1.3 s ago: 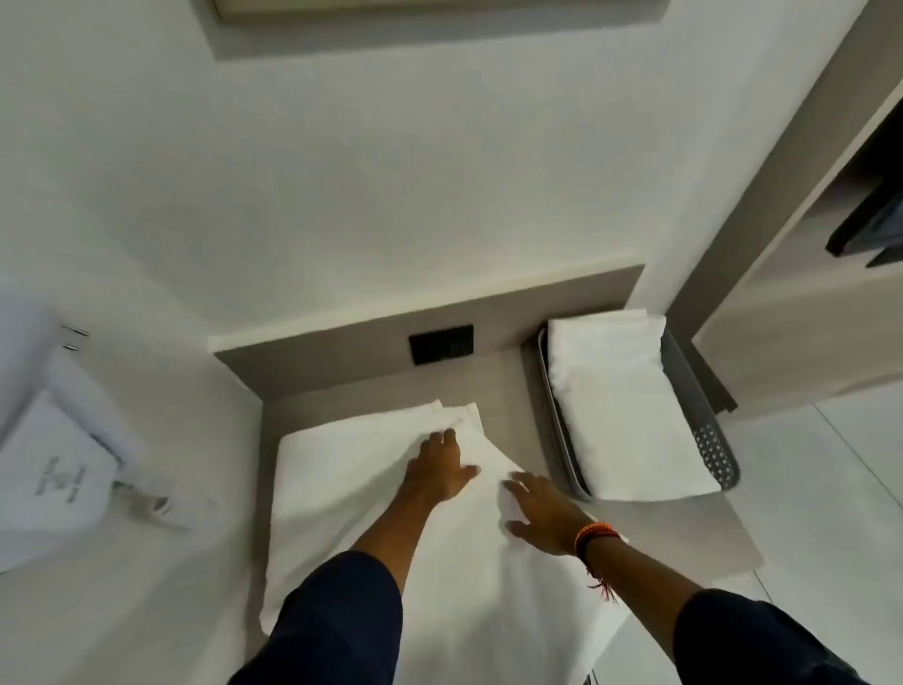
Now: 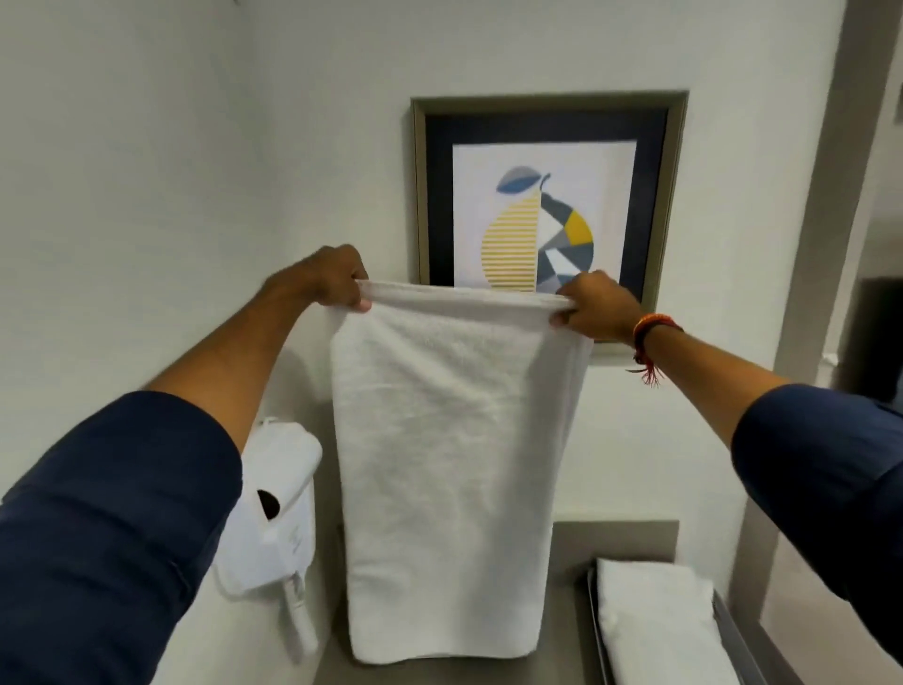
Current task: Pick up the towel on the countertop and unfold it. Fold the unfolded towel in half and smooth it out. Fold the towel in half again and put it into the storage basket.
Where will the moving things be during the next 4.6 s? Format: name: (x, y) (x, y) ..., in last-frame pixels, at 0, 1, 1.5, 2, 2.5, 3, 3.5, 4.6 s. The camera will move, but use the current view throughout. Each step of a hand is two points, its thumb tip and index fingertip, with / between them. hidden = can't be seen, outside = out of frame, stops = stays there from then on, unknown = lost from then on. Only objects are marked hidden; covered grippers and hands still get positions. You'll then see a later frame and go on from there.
white towel: (451, 466) (476, 464) (460, 516) outside (481, 669) (476, 658) (476, 658) outside
left hand: (367, 310)/(355, 304) (378, 292)/(376, 285) (361, 452)/(382, 451) outside (428, 607)/(418, 613) (472, 676)/(455, 639) outside/(466, 661) outside/(430, 668)
right hand: (557, 325)/(561, 319) (557, 283)/(557, 278) (584, 462)/(561, 451) outside (549, 600)/(559, 605) (501, 680)/(501, 636) outside/(499, 670) outside

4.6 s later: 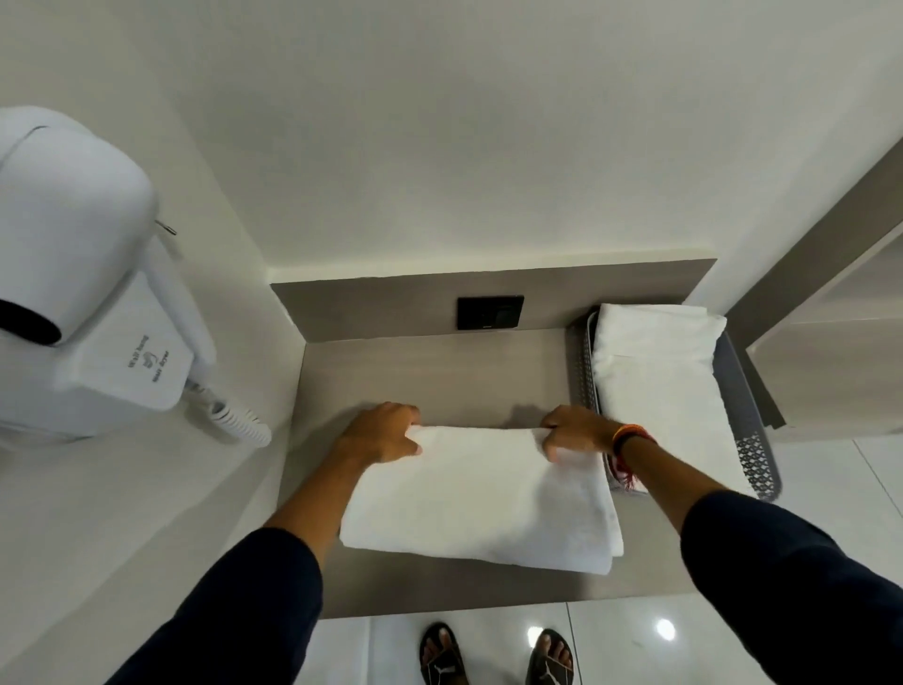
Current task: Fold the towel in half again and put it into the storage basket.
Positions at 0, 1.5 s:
white towel: (483, 494) (511, 513)
left hand: (421, 450)/(415, 429) (499, 499)/(443, 450)
right hand: (554, 459)/(554, 455) (509, 499)/(526, 435)

